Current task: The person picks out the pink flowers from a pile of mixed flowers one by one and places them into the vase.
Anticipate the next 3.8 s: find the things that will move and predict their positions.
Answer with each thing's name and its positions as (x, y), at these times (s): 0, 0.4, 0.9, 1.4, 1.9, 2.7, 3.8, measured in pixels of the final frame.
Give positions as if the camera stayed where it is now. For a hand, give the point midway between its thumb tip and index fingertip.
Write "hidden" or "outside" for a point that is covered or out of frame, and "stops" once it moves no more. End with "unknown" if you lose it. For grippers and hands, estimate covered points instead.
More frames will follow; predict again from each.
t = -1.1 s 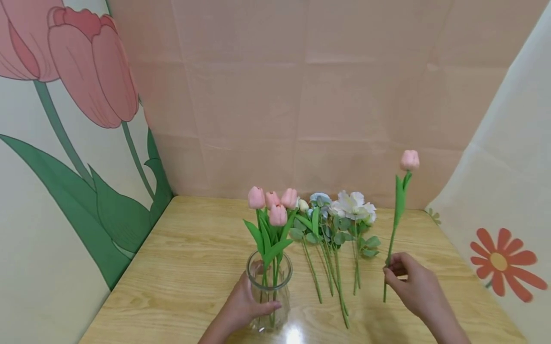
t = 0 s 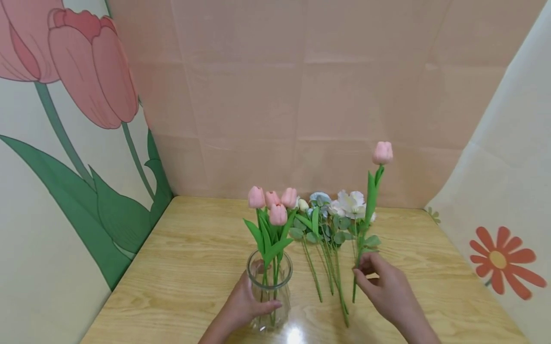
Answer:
pink tulip: (369, 212) (356, 210) (347, 204) (343, 196) (344, 190) (327, 187) (280, 250)
right hand: (369, 269) (356, 269) (339, 266) (326, 260) (319, 255) (305, 250) (298, 263)

